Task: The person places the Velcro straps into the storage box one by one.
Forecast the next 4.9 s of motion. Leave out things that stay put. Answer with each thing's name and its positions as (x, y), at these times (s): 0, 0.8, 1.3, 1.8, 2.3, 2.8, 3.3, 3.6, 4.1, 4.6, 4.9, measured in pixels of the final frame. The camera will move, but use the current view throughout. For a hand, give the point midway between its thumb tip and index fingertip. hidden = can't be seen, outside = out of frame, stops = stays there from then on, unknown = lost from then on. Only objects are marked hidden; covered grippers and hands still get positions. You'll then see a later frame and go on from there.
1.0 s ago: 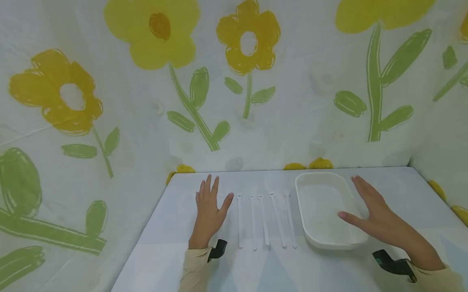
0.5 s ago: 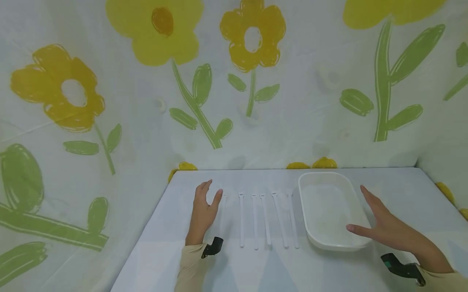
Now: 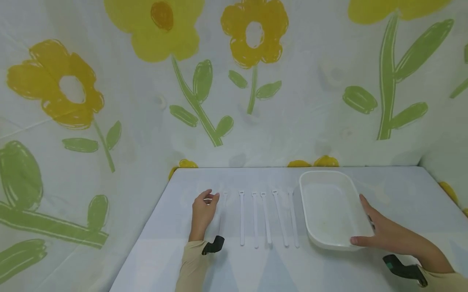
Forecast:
left hand: (213, 193) (214, 199) (214, 204) (219, 209) (222, 212) (222, 214) (222, 214) (222, 214) (223, 214) (222, 211) (222, 208)
right hand: (358, 215) (354, 216) (351, 213) stops

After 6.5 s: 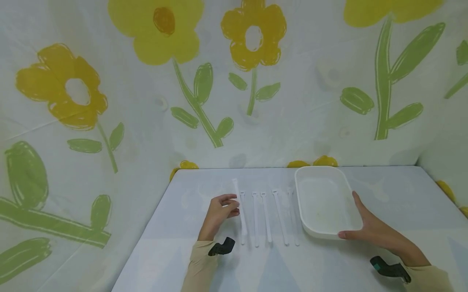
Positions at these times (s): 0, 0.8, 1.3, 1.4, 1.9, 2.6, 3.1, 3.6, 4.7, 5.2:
white Velcro strap: (241, 208) (253, 203) (262, 200) (264, 200) (273, 197) (281, 196) (287, 196) (293, 196) (306, 195) (314, 195)
left hand: (236, 201) (249, 196) (259, 193) (261, 192) (269, 190) (277, 189) (283, 188) (290, 188) (303, 187) (311, 186)

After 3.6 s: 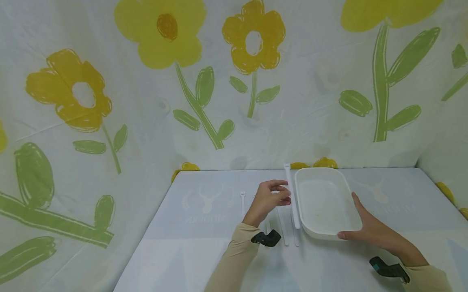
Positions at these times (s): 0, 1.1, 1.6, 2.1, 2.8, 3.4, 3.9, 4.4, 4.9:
white Velcro strap: (292, 196) (305, 195) (313, 196) (318, 196) (325, 197) (328, 199) (331, 200) stops
left hand: (289, 189) (303, 188) (310, 187) (316, 188) (322, 190) (326, 191) (329, 194) (331, 196) (330, 198)

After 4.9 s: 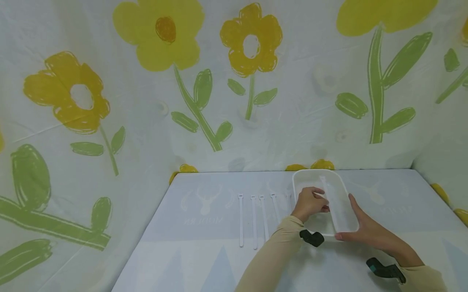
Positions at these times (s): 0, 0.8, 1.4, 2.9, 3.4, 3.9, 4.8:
left hand: (328, 199) (329, 203) (330, 205) (329, 207) (330, 207) (329, 207) (318, 189)

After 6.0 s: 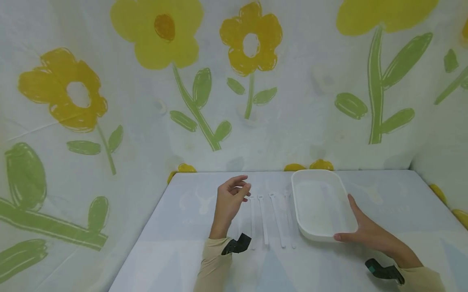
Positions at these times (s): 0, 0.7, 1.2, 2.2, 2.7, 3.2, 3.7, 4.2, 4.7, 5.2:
left hand: (249, 182) (229, 182) (227, 186) (231, 197) (234, 201) (236, 205) (237, 208) (238, 212) stops

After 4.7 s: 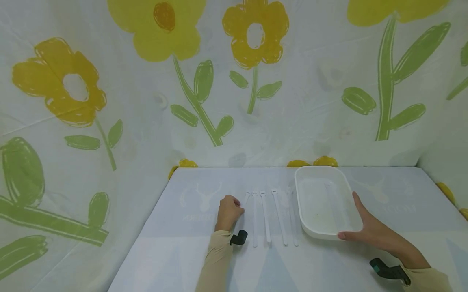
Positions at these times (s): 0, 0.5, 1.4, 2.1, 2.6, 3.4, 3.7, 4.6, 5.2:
white Velcro strap: (244, 217) (244, 217) (241, 214) (243, 211) (243, 210) (245, 206) (246, 205) (250, 202) (256, 200)
left hand: (239, 209) (239, 210) (237, 205) (239, 201) (240, 198) (242, 195) (242, 194) (246, 191) (252, 189)

